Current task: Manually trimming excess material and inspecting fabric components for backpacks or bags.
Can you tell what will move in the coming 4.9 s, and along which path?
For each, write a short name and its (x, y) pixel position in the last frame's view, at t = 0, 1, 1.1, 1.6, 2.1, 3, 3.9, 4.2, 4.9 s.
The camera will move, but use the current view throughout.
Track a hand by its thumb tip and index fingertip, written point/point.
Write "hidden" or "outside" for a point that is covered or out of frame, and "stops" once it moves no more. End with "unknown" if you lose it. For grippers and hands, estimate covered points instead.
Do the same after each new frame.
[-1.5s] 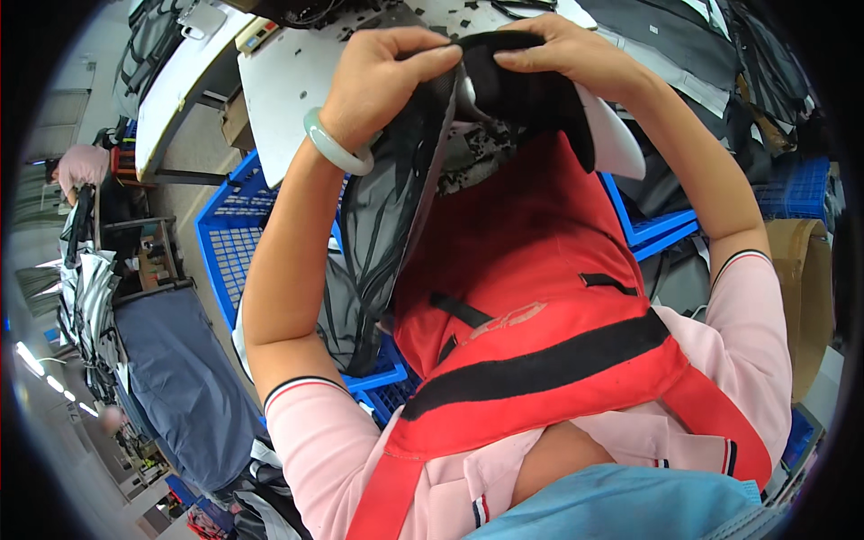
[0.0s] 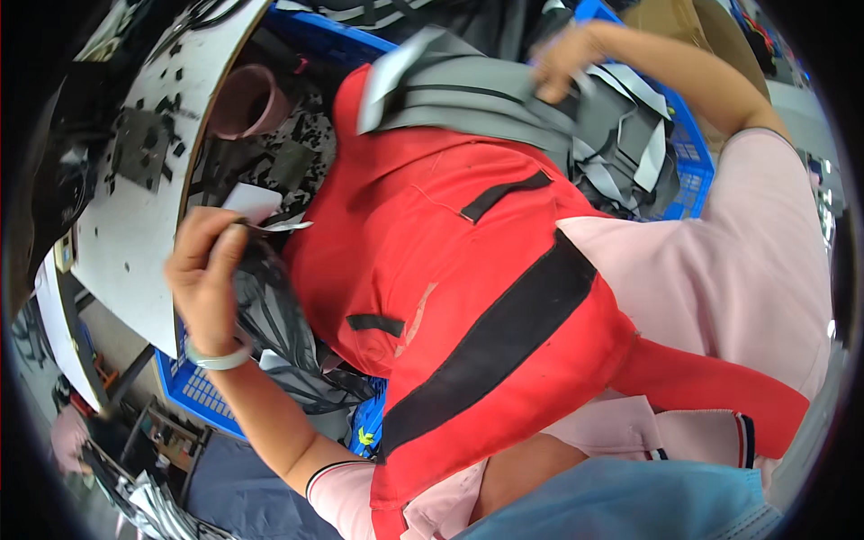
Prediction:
gray and black mesh bag panel: (267, 290) (321, 258) (319, 248) (320, 63) (362, 174) (345, 107) (334, 133) (312, 121) (494, 99)
gray and black mesh bag panel: hidden (304, 417) (301, 407) (306, 417) (285, 377) (272, 404) (225, 343) (216, 325) (256, 319)
left hand: (235, 230)/(235, 218) (310, 365)/(290, 358) (321, 358)/(303, 347) (242, 329)/(240, 315) (224, 267)/(224, 252) (191, 222)/(195, 196) (113, 198)/(120, 177) (106, 190)/(116, 174) (183, 150)/(193, 140)
right hand: (555, 108)/(555, 100) (346, 156)/(334, 155) (334, 140)/(323, 139) outside outside (395, 163)/(340, 156) (115, 164)/(116, 164) (115, 160)/(120, 156) (453, 34)/(449, 32)

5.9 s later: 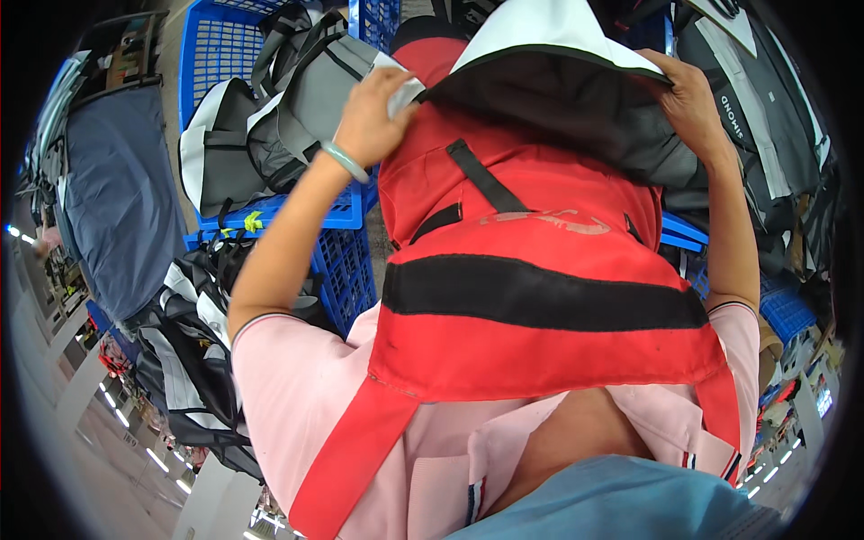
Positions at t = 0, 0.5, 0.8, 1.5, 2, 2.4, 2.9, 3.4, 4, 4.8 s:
gray and black mesh bag panel: (553, 88) (692, 89) (798, 206) (670, 22) (657, 12) (669, 32) (669, 34) (690, 80) hidden hidden
gray and black mesh bag panel: (324, 101) (398, 118) (509, 107) outside outside outside outside outside (460, 52) (629, 37)
gray and black mesh bag panel: hidden hidden hidden hidden hidden hidden hidden hidden (304, 84) (367, 65)
left hand: (412, 103)/(417, 75) (472, 38)/(480, 24) (651, 42)/(656, 25) unknown
right hand: (631, 76)/(625, 53) (791, 141)/(790, 121) unknown

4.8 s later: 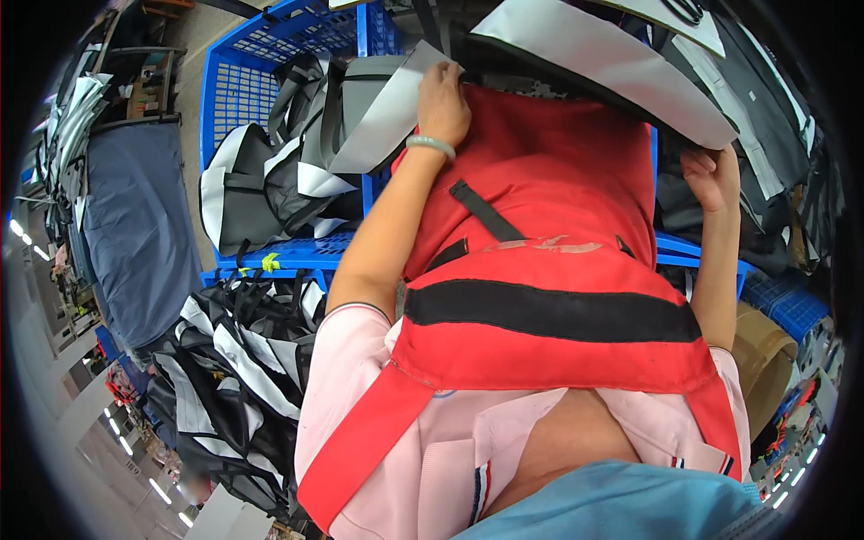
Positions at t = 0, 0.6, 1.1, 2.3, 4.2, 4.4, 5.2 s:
gray and black mesh bag panel: (607, 67) (721, 95) (708, 221) (674, 81) hidden hidden hidden
gray and black mesh bag panel: (378, 115) (478, 202) (438, 208) (497, 52) (635, 79) (650, 115) (678, 122)
gray and black mesh bag panel: hidden hidden hidden hidden (386, 81) (399, 136) (498, 48)
left hand: (462, 93)/(458, 75) (659, 145)/(615, 125) (542, 225)/(531, 207) outside (469, 116)/(460, 106) (463, 111)/(465, 95) outside
right hand: (709, 127)/(705, 127) (820, 217)/(823, 172) (633, 192)/(643, 173) outside (776, 136)/(773, 110) (801, 175)/(801, 151) outside

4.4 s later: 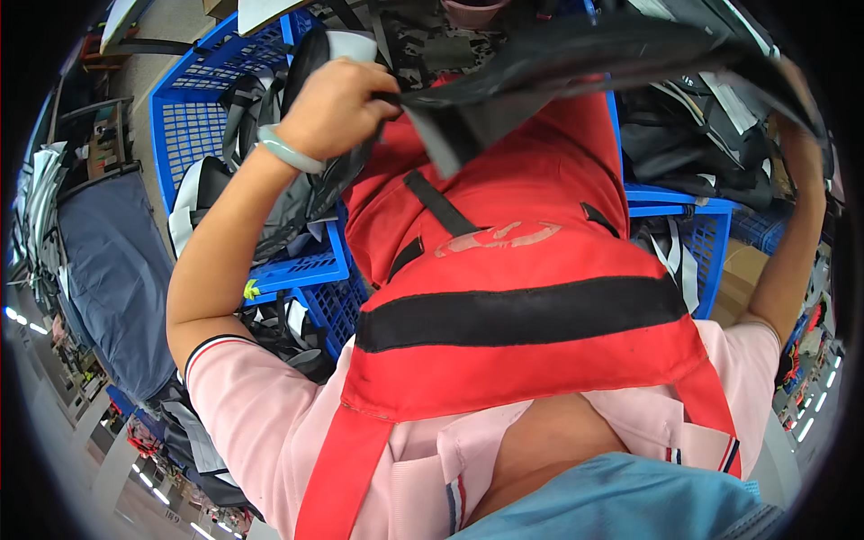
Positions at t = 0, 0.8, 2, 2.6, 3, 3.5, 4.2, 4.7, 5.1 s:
gray and black mesh bag panel: (594, 67) (613, 70) (584, 53) hidden hidden hidden hidden hidden hidden
gray and black mesh bag panel: (331, 148) (400, 37) outside outside outside outside outside (467, 106) (491, 119)
left hand: (389, 108)/(389, 91) outside outside outside outside outside outside (641, 195)/(665, 175) (357, 145)/(364, 130)
right hand: (772, 105)/(768, 80) outside unknown

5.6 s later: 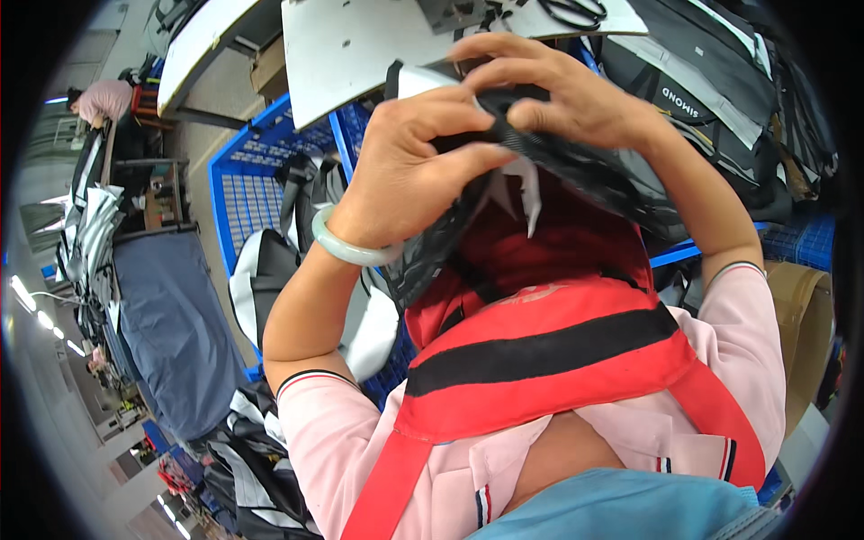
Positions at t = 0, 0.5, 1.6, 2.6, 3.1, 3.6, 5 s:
gray and black mesh bag panel: (581, 169) (611, 142) (639, 158) hidden hidden hidden hidden
gray and black mesh bag panel: (432, 243) (400, 136) (395, 125) (495, 181) (447, 185) (602, 138) (697, 225)
gray and black mesh bag panel: hidden hidden hidden (355, 300) (403, 219) (441, 138) (425, 101)
left hand: (496, 154)/(489, 134) (457, 18)/(453, 12) outside (392, 269)/(389, 254) (599, 340)/(590, 322) (476, 51)/(482, 50) (424, 12)/(427, 9)
right hand: (507, 126)/(478, 81) (511, 9)/(503, 11) (550, 21)/(549, 27) (593, 121)/(588, 117) (671, 284)/(566, 170) (527, 59)/(533, 55) (636, 172)/(631, 160)

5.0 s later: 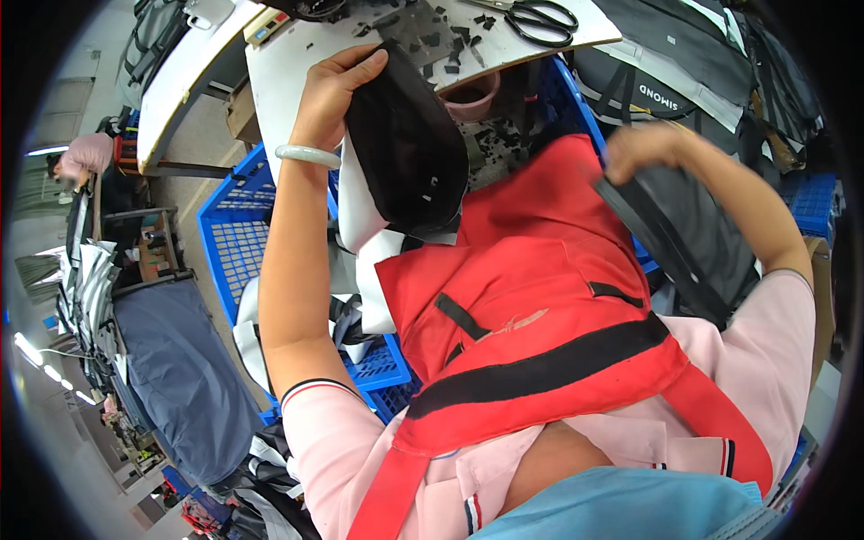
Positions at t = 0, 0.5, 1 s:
gray and black mesh bag panel: (402, 148) (481, 194) (557, 183)
left hand: (389, 53)/(391, 48) (591, 253)/(601, 248) (390, 221)/(393, 204)
right hand: (623, 186)/(617, 173) (562, 192)/(552, 138) (664, 104)/(653, 97)

